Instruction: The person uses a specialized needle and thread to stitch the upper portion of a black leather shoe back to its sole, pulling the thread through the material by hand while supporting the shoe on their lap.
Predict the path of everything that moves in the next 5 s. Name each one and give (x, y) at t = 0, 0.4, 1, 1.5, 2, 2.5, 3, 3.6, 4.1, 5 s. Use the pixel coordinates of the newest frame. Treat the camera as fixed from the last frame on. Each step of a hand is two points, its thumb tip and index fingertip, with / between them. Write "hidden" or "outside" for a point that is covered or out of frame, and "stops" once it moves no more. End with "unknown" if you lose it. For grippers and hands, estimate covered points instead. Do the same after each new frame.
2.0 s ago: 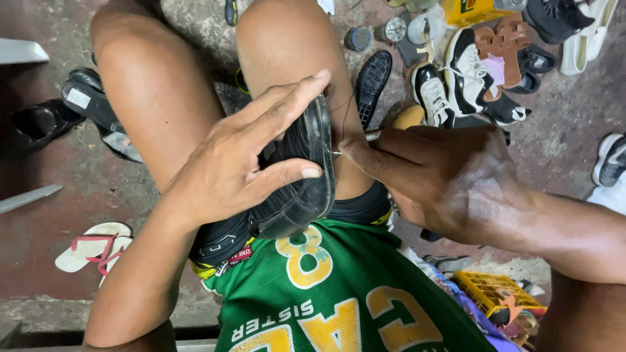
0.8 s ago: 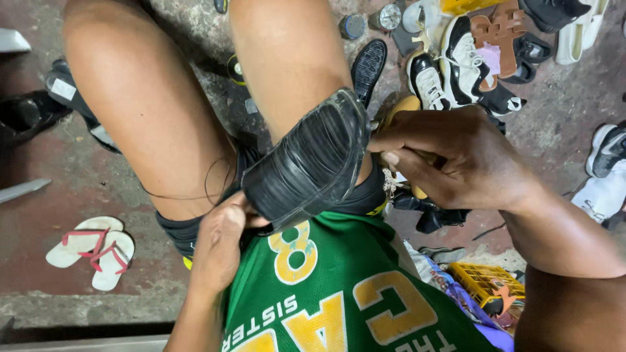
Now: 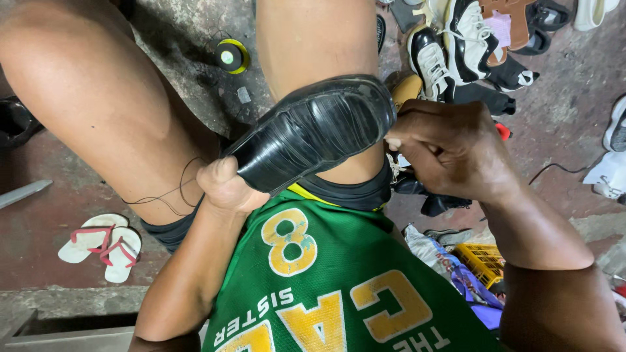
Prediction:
black leather shoe: (308, 132) (307, 136) (306, 141) (308, 147) (310, 138) (304, 136) (300, 141) (331, 118) (312, 138) (338, 126)
wooden-handled stitching awl: hidden hidden hidden hidden hidden hidden hidden hidden (435, 138) (448, 112)
black thread: (188, 186) (189, 185) (189, 186) (193, 189) (187, 193) (189, 193) (200, 188) (218, 180) (211, 183) (204, 185)
left hand: (224, 159)/(286, 131) (221, 177)/(279, 134) (212, 177)/(280, 135) (206, 175)/(288, 133) (193, 165)/(286, 129) (199, 155)/(284, 128) (286, 176)/(237, 123) (366, 146)/(354, 60) (246, 208)/(199, 154) (124, 219)/(100, 216)
right hand: (399, 135)/(390, 137) (395, 133)/(386, 134) (383, 141)/(397, 136) (367, 159)/(406, 142) (372, 148)/(393, 128) (366, 144)/(391, 133) (396, 133)/(380, 125) (387, 146)/(377, 126) (404, 135)/(401, 135) (420, 122)/(417, 113)

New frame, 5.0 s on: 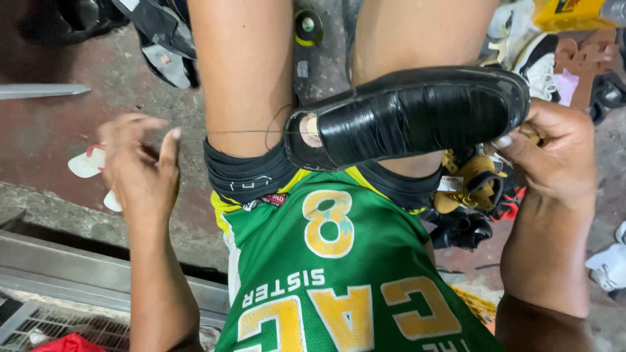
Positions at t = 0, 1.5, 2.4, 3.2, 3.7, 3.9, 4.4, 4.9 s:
black leather shoe: (409, 117) (392, 108) (390, 109) (393, 118) (384, 121) (378, 124) (380, 121) (363, 123)
black thread: (264, 131) (272, 111) hidden (296, 101) (278, 114) (281, 115) (282, 125) (281, 128)
left hand: (177, 137)/(158, 125) (342, 144)/(363, 118) (361, 141)/(385, 116) (385, 141)/(410, 117) (346, 150)/(364, 126) (360, 140)/(378, 114) (375, 126)/(390, 101) (373, 120)/(386, 96)
right hand: (496, 135)/(494, 126) (487, 127)/(484, 122) (489, 127)/(490, 132) (488, 131)/(482, 129) (487, 134)/(491, 116) (446, 145)/(477, 124) (442, 147)/(478, 124) (460, 109)/(508, 114)

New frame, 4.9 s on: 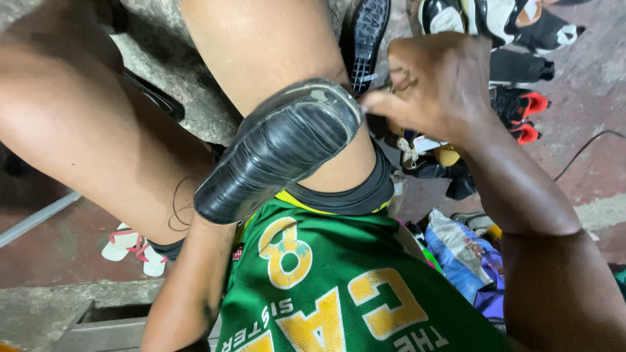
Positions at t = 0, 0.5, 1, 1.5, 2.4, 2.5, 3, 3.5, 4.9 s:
black leather shoe: (279, 149) (285, 149) (264, 160) (221, 170) (240, 172) (241, 171) (253, 174) (262, 161) (303, 141)
black thread: (181, 203) (193, 190) (191, 189) (274, 142) (290, 129) (292, 129) (272, 129) (205, 201) (217, 192)
left hand: (286, 141)/(290, 112) (311, 137)/(316, 106) (299, 140)/(299, 112) (265, 156)/(259, 134) (281, 164)/(277, 144) (279, 160)/(275, 140) (285, 158)/(266, 129) (284, 181)/(300, 162) (81, 265)/(83, 261)
right hand: (358, 101)/(412, 84) (357, 98)/(307, 86) (291, 81)/(269, 76) (309, 132)/(285, 115) (270, 190)/(221, 184) (275, 181)/(228, 176) (298, 150)/(254, 159) (319, 141)/(281, 129) (368, 107)/(369, 106)

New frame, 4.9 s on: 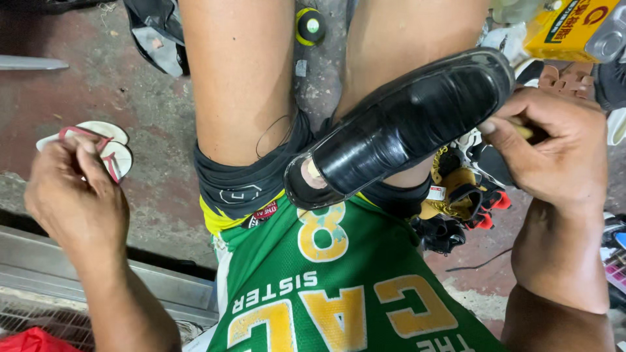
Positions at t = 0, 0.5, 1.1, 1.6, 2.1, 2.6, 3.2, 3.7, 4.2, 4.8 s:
black leather shoe: (401, 125) (397, 118) (382, 114) (376, 117) (378, 116) (371, 105) (318, 125) (313, 131) (449, 73) (480, 69)
wooden-handled stitching awl: (520, 130) (525, 126) hidden hidden hidden hidden (448, 106) (485, 118) (486, 115) (469, 127)
black thread: (269, 139) (251, 134) (249, 131) (244, 131) (247, 132) (248, 128) (264, 133) (421, 100) (458, 95) (460, 113)
left hand: (97, 147)/(98, 144) (268, 162)/(259, 153) (320, 166)/(326, 163) (344, 165)/(348, 138) (339, 170)/(358, 142) (334, 155)/(350, 128) (298, 165)/(308, 144) (270, 198)/(287, 182) (454, 128)/(490, 97) (475, 127)/(515, 83)
right hand: (488, 119)/(490, 120) (496, 128)/(495, 112) (492, 125)/(475, 108) (493, 119)/(476, 106) (482, 115)/(473, 106) (478, 103)/(467, 96) (427, 138)/(469, 111) (445, 119)/(489, 119) (447, 118)/(490, 121) (437, 130)/(439, 128)

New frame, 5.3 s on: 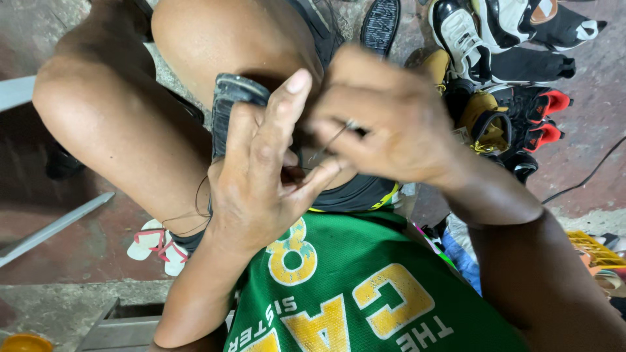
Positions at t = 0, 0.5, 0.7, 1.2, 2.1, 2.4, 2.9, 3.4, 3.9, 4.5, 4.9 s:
black leather shoe: (240, 122) (234, 134) (236, 131) (257, 157) (259, 143) (253, 144) (252, 154) (252, 155) (276, 134) (258, 144) (246, 160)
wooden-handled stitching awl: (352, 126) (365, 111) (368, 107) (361, 106) (326, 88) (321, 93) (319, 96) (310, 105) (343, 85) (320, 95) (313, 120)
black thread: (318, 156) (320, 157) (317, 149) (314, 113) (308, 83) (303, 88) (302, 90) (293, 97) (299, 93) (305, 87) (280, 110)
left hand: (342, 164)/(289, 91) (352, 178)/(285, 87) (354, 169)/(286, 78) (224, 223)/(201, 202) (256, 246)/(253, 233) (253, 209)/(244, 197) (174, 239)/(189, 246) (354, 343)/(364, 300) (304, 306)/(303, 285) (254, 209)/(248, 202) (235, 197)/(254, 206)
right hand: (316, 122)/(320, 116) outside (401, 105)/(397, 85) (335, 145)/(329, 67) (287, 122)/(289, 59) (277, 127)/(282, 69) (279, 125)/(286, 69) (266, 126)/(272, 71) (301, 113)/(314, 54) (282, 124)/(286, 69) (285, 160)/(262, 65)

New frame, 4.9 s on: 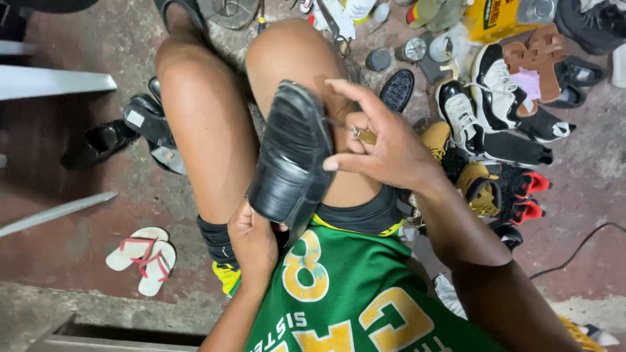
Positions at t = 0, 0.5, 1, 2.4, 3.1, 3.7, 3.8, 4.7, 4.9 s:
black leather shoe: (291, 161) (283, 169) (287, 172) (303, 157) (272, 184) (272, 178) (274, 173) (312, 170) (316, 173)
wooden-handled stitching awl: (363, 135) (343, 124) (372, 98) (406, 124) (345, 194) hidden hidden (348, 159) (355, 164)
black thread: (337, 122) hidden hidden (343, 111) (346, 122) (337, 121) (336, 118) (355, 120) (355, 126)
left hand: (266, 196)/(280, 208) (259, 205)/(263, 206) (280, 214)/(286, 205) (320, 164)/(246, 95) (263, 213)/(252, 109) (274, 210)/(256, 107) (286, 205)/(258, 103) (337, 180)/(334, 105) (340, 181)/(342, 108)
right hand: (331, 164)/(332, 85) (305, 157)/(307, 104) (345, 113)/(347, 120) (412, 79)/(395, 89) (312, 188)/(290, 171) (310, 190)/(278, 169) (321, 189)/(287, 166) (392, 188)/(362, 156) (407, 198)/(363, 160)

